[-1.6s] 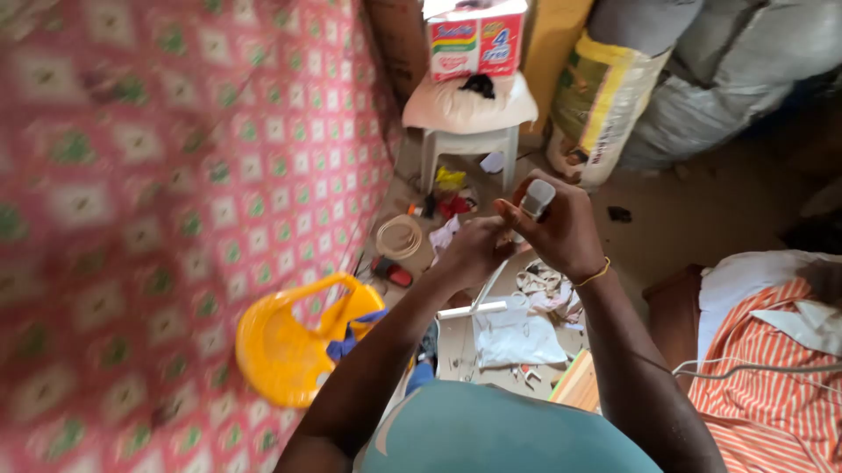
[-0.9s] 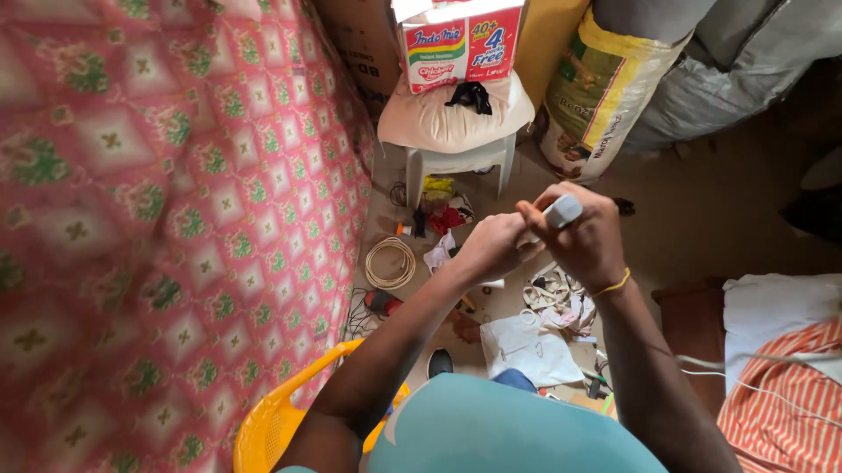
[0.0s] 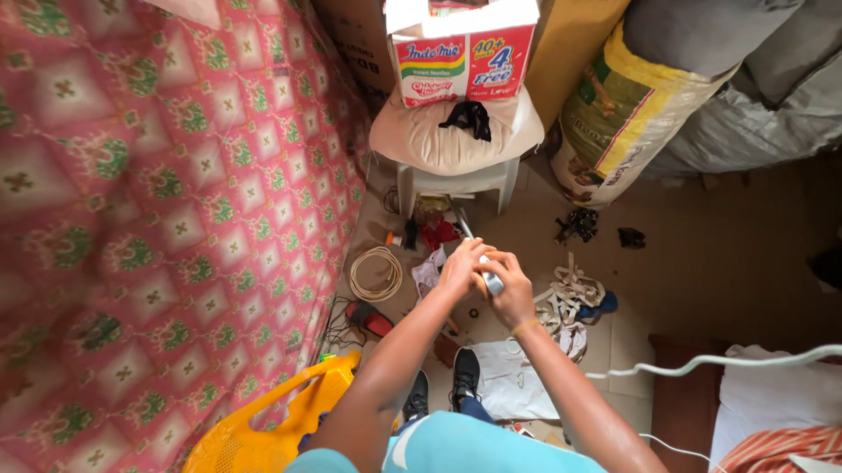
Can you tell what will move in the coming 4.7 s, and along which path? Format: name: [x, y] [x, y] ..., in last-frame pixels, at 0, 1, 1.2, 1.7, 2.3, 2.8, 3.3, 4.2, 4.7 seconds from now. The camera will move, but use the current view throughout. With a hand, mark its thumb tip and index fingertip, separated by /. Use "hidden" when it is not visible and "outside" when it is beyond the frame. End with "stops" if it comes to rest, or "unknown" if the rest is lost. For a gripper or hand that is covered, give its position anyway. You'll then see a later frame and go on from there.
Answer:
long-handled broom: [467, 231] [476, 237] [460, 246] [505, 310] [467, 255] [480, 312] [397, 278] [314, 251] [297, 205]
yellow plastic wrapper: [432, 206] [455, 217] [440, 224] [455, 261] [480, 324] [469, 355] [483, 344] stops
red cloth scrap: [438, 231] [438, 231] [438, 231] [415, 292] [421, 290] [396, 333] [447, 326] stops
tangled black cable: [410, 233] [410, 233] [410, 233] [410, 243] [414, 252] [398, 298] [406, 289] stops
left hand: [480, 269]/[490, 247] [491, 277]/[495, 260] [482, 290]/[486, 275] [505, 313]/[511, 301] [488, 292]/[493, 274] [480, 321]/[481, 302] [430, 306]/[429, 291] [364, 279]/[364, 265] [332, 247]/[328, 243]
right hand: [474, 277]/[479, 265] [484, 286]/[488, 275] [480, 300]/[478, 286] [512, 318]/[510, 306] [491, 294]/[488, 281] [480, 317]/[478, 306] [416, 316]/[416, 305] [322, 315]/[308, 291] [290, 277]/[279, 252]

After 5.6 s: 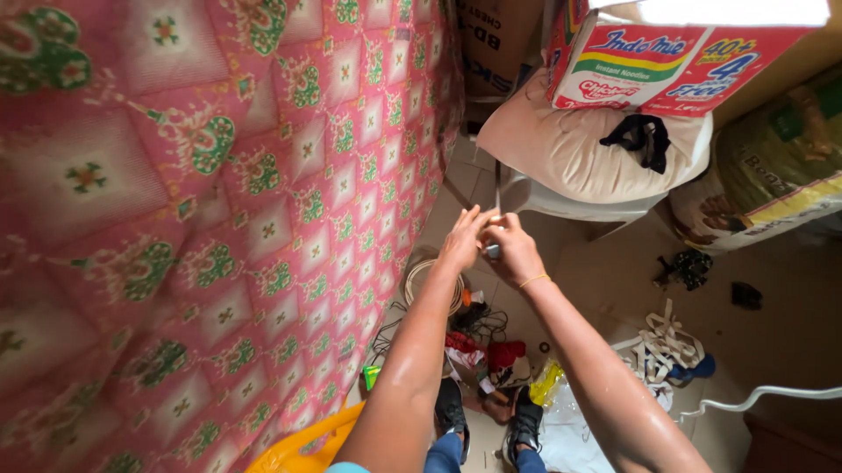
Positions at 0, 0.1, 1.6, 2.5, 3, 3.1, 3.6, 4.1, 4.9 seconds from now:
long-handled broom: [499, 200] [498, 199] [475, 282] [446, 420] [447, 439] [444, 440] outside [421, 450] [486, 423]
coil of beige cable: [424, 282] [424, 282] [424, 282] [424, 282] [424, 282] [416, 306] [400, 403] [392, 381] [392, 381]
red and black slipper: [411, 340] [411, 340] [411, 340] [411, 340] [411, 340] [411, 340] [385, 447] hidden hidden
tangled black cable: [476, 317] [476, 317] hidden hidden hidden hidden [453, 364] [449, 357] [442, 347]
left hand: [484, 238]/[496, 208] [484, 240]/[496, 212] [493, 323]/[494, 314] [481, 441]/[484, 419] [481, 459]/[479, 437] [481, 459]/[477, 440] outside [443, 462]/[445, 447] [502, 453]/[506, 429]
right hand: [480, 252]/[480, 237] [484, 253]/[485, 236] [476, 364]/[478, 346] outside outside outside outside outside outside

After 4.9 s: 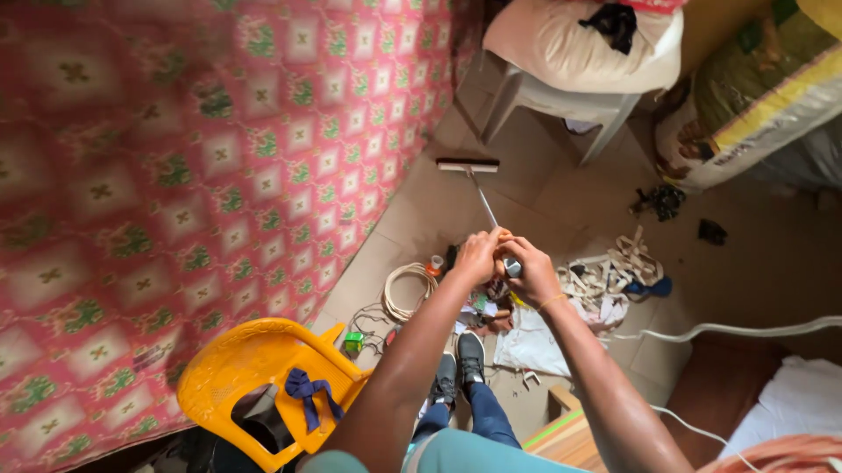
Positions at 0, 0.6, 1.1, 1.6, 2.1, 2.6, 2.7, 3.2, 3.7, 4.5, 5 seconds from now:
long-handled broom: [489, 213] [519, 238] [592, 159] [614, 167] [614, 137] [627, 116] [620, 102] [629, 134] [633, 153] [786, 122] [764, 138]
left hand: [503, 255]/[507, 232] [538, 280]/[547, 271] [589, 197]/[596, 191] [612, 214]/[616, 206] [611, 186]/[619, 174] [625, 167]/[625, 161] [617, 155]/[619, 148] [602, 186]/[616, 174] [621, 208]/[626, 205] [780, 175]/[768, 173] [745, 199]/[756, 180]
right hand: [497, 268]/[499, 253] [544, 308]/[547, 290] [597, 209]/[602, 193] [637, 222]/[638, 208] [632, 199]/[634, 180] [647, 186]/[645, 167] [638, 169]/[635, 155] [620, 190]/[625, 176] [674, 198]/[675, 187] [822, 180]/[828, 169] [798, 187]/[799, 177]

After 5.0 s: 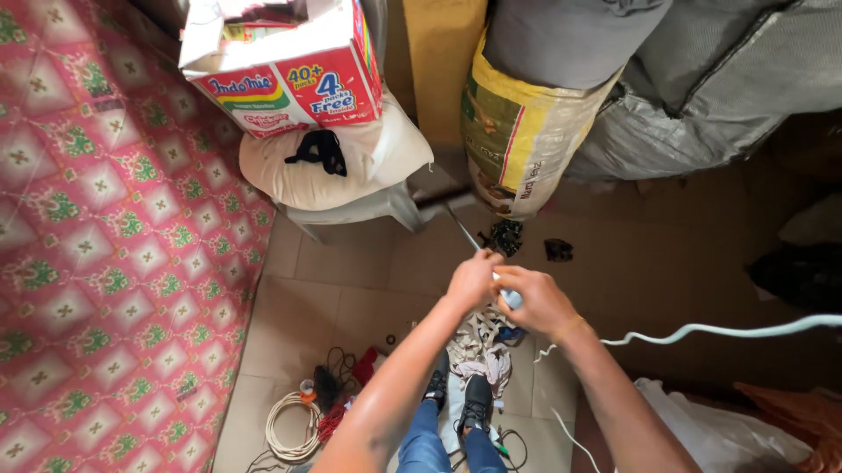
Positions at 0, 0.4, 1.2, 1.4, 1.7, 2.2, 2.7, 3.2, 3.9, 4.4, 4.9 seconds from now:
long-handled broom: [471, 239] [465, 222] [458, 246] [454, 237] [470, 282] [483, 273] [469, 329] [483, 303] [423, 445] [322, 342] [335, 337]
dark patterned cloth strip: [503, 236] [503, 236] [511, 257] [514, 266] [521, 283] [532, 301] [532, 301] [532, 301] [499, 351] [472, 326] [472, 326]
white paper scrap: hidden hidden [438, 206] [444, 213] [455, 236] [459, 235] [445, 243] stops
left hand: [498, 288]/[500, 265] [496, 256]/[496, 248] [495, 284]/[494, 271] [482, 279]/[480, 254] [498, 325]/[498, 314] [507, 322]/[512, 303] [523, 369]/[527, 351] [506, 335]/[504, 324] [460, 435]/[462, 426] [360, 376]/[363, 354] [375, 372]/[373, 366]
right hand: [499, 299]/[496, 289] [488, 277]/[487, 263] [484, 308]/[483, 296] [475, 295]/[474, 283] [486, 333]/[486, 322] [499, 333]/[501, 319] [526, 399]/[526, 383] [501, 367]/[498, 353] outside/[445, 462] [345, 436]/[331, 423] [340, 420]/[338, 406]

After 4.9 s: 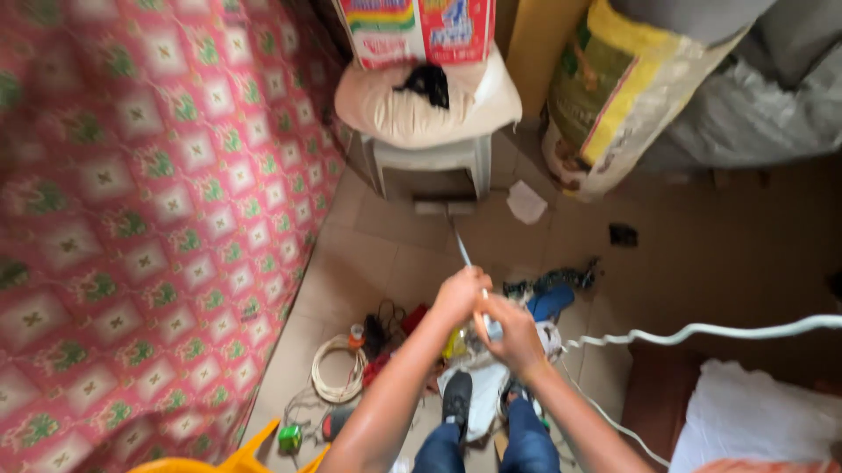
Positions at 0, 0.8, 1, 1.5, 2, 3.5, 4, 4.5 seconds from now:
long-handled broom: [463, 251] [468, 226] [469, 275] [498, 284] [602, 253] [713, 256] [782, 229] [754, 242]
small black scrap: [622, 235] [622, 235] [622, 235] [622, 235] [622, 235] [656, 234] [641, 246] [627, 259]
left hand: [487, 296]/[484, 291] [485, 276]/[486, 265] [496, 317]/[496, 309] [514, 324]/[518, 315] [607, 308]/[603, 303] [687, 302]/[700, 296] [752, 283]/[763, 272] [721, 286]/[736, 280]
right hand: [478, 319]/[478, 306] [475, 289]/[477, 280] [496, 336]/[494, 325] [509, 354]/[512, 343] [617, 328]/[619, 315] [728, 311]/[734, 299] [816, 287]/[826, 277] [783, 282]/[793, 275]

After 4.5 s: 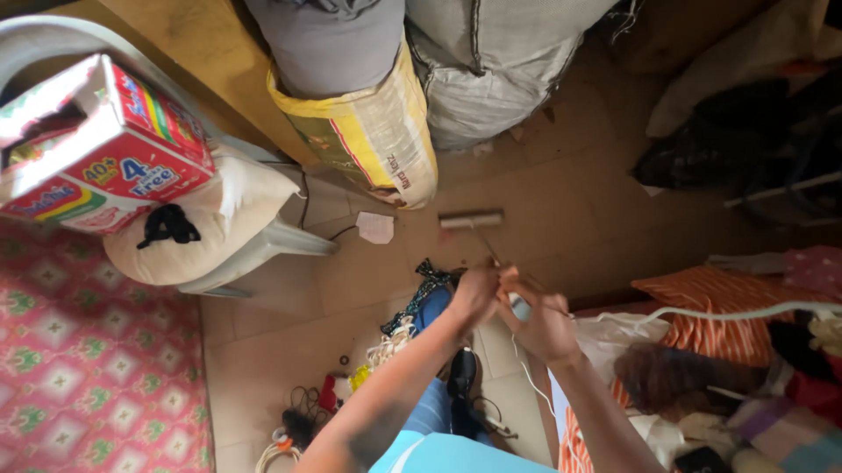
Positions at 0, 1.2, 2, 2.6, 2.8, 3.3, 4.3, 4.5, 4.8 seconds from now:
long-handled broom: [489, 251] [518, 180] [567, 175] [547, 230] [578, 216] [561, 256] [596, 163] [600, 122] [624, 54]
left hand: [503, 285]/[513, 270] [519, 231]/[533, 213] [558, 225]/[570, 214] [552, 281]/[559, 276] [573, 265]/[582, 261] [564, 308]/[566, 300] [624, 203]/[624, 208] [614, 175]/[615, 172] [627, 110]/[624, 109]
right hand: [500, 301]/[503, 290] [523, 227]/[524, 217] [564, 228]/[568, 221] [565, 280]/[570, 271] [582, 271]/[589, 262] [569, 306]/[575, 304] [645, 191]/[651, 185] [633, 151]/[636, 143] [629, 89]/[635, 77]

